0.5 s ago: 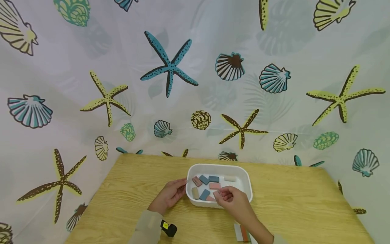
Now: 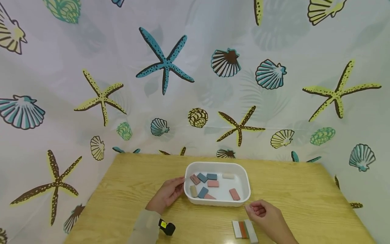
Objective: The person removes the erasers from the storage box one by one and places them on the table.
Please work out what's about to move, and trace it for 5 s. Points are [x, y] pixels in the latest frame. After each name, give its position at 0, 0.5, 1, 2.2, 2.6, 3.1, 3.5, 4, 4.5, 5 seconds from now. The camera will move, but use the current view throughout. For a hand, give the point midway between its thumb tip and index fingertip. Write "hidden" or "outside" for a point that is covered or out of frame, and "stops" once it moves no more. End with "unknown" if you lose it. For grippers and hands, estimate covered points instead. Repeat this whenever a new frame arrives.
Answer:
pink eraser: [249, 211] [268, 225] [261, 227] [251, 230] stops
right hand: [245, 203] [265, 218] [258, 218] [251, 222] [252, 220] [250, 195] [235, 185] [232, 186] stops

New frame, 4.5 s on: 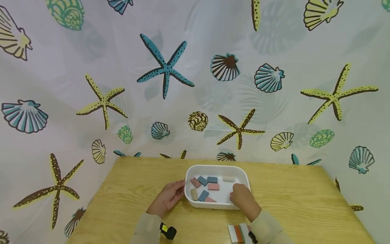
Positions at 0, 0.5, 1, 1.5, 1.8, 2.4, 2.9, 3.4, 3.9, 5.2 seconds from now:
pink eraser: [231, 195] [229, 194] [228, 192] [230, 189] [234, 190] [239, 205] [248, 221] [262, 232] outside outside
right hand: [232, 191] [231, 189] [228, 188] [229, 183] [234, 183] [239, 197] [246, 211] [260, 221] [261, 229] [239, 186]

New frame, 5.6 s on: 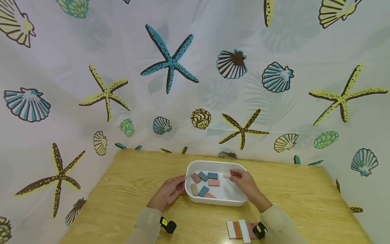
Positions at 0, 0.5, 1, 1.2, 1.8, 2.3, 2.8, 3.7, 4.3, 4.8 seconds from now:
cream eraser: [227, 176] [226, 179] [225, 180] [225, 180] [222, 180] [213, 191] [217, 203] [270, 238] [264, 237] [265, 237]
right hand: [229, 171] [224, 175] [226, 177] [226, 177] [221, 177] [212, 185] [216, 194] [265, 228] [260, 228] [260, 229]

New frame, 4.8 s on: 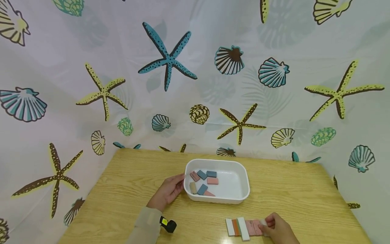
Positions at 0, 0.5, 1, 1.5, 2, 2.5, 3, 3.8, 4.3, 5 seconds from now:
pink eraser: [209, 194] [209, 194] [209, 194] [209, 194] [209, 194] [208, 193] [209, 189] [212, 197] [231, 209] [269, 220]
right hand: [259, 219] [257, 199] [236, 182] [218, 182] [212, 191] [208, 191] [207, 184] [212, 192] [230, 203] [264, 213]

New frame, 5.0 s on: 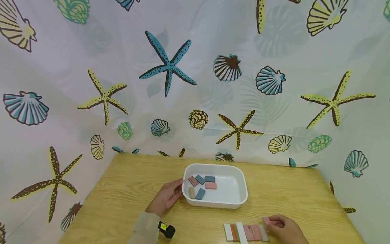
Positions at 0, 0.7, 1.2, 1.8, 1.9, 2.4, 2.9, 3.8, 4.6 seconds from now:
pink eraser: [268, 223] [270, 231] stops
right hand: [263, 216] [266, 224] [266, 221] [260, 199] [256, 197] [227, 185] [212, 184] [200, 187] [197, 189]

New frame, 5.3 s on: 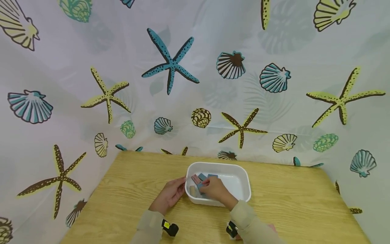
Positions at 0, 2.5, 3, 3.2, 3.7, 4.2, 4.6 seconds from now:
blue eraser: [201, 188] hidden hidden hidden outside outside hidden

